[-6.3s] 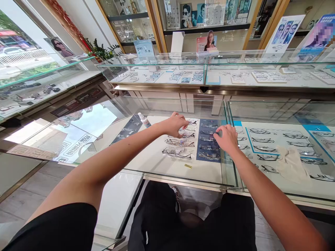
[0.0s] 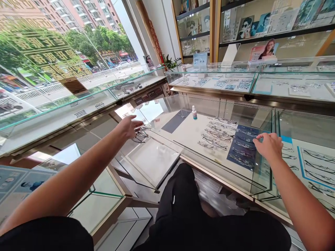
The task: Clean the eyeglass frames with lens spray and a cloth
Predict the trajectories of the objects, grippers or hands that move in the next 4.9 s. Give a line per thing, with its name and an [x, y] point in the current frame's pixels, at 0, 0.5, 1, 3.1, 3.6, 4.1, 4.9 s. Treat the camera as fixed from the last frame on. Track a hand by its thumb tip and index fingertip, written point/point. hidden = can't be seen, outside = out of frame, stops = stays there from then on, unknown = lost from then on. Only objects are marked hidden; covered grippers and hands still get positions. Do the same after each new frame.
thin-rimmed eyeglasses: hidden hidden hidden hidden [171, 123] [149, 141] [182, 114]

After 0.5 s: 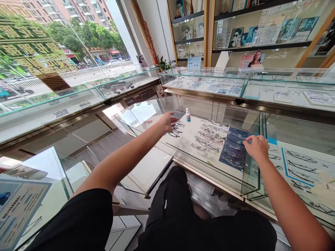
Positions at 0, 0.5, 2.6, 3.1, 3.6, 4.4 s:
thin-rimmed eyeglasses: hidden hidden hidden [164, 126] [140, 144] [175, 116]
left hand: [175, 111]/[176, 117] [182, 114]/[181, 118] unknown

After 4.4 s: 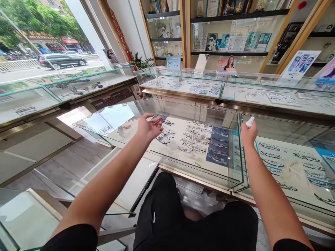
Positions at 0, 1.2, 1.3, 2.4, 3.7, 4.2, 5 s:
bunch of dark-rimmed eyeglasses: [165, 134] [165, 134] [165, 134] [183, 127] [177, 125] stops
left hand: [152, 116]/[158, 116] [159, 136]/[166, 127] [153, 141]/[165, 128] [174, 132]/[180, 123] [197, 143]/[203, 134] [199, 138]/[203, 129] [202, 137]/[199, 138]

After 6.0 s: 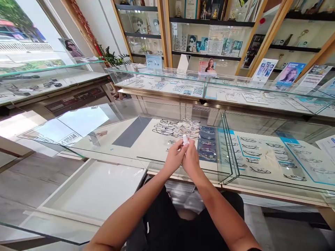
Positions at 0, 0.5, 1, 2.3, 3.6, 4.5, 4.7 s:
small white lens spray bottle: [185, 140] [149, 132] hidden [124, 133] stops
left hand: [189, 144]/[190, 140] [154, 133]/[153, 131] unknown
right hand: [183, 146]/[184, 141] [194, 154]/[193, 147] [233, 156]/[232, 155] [214, 134]/[212, 136] [214, 116]/[213, 117] [206, 117]/[206, 120] [207, 118]/[208, 121]

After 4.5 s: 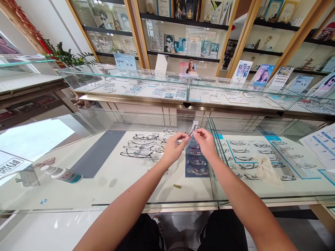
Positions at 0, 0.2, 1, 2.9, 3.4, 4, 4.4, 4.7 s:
small white lens spray bottle: [64, 174] [64, 174] [64, 174] hidden [128, 147] [168, 137] [173, 138] [173, 140]
thin-rimmed eyeglasses: [192, 132] [192, 132] [188, 133] [185, 137] [190, 139] [184, 139] stops
left hand: [189, 137]/[188, 140] [189, 136]/[187, 139] [174, 126]/[172, 129] unknown
right hand: [193, 132]/[194, 134] [195, 132]/[196, 135] [199, 129]/[201, 135] [195, 136]/[192, 135] [197, 133]/[194, 133] [191, 136]/[188, 138] [187, 142]/[184, 145] [185, 143]/[184, 146]

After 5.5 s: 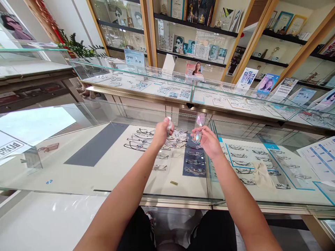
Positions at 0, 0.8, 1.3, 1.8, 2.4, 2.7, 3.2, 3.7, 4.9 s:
small white lens spray bottle: [169, 125] [120, 127] [86, 128] [93, 135] stops
cream cleaning cloth: [262, 175] [262, 175] [262, 175] [262, 175] [263, 172] [262, 171] [217, 136] [188, 129] [187, 125]
thin-rimmed eyeglasses: [198, 130] [211, 126] [218, 127] [222, 126] [221, 126] [221, 127] [220, 125] [215, 127] [194, 133]
right hand: [201, 130]/[199, 132] [214, 126]/[212, 127] [221, 127]/[221, 129] [223, 126]/[224, 128] [223, 127]/[224, 128] [222, 126]/[223, 128] [221, 127]/[221, 129] [217, 129]/[217, 131] [196, 134]/[195, 136]

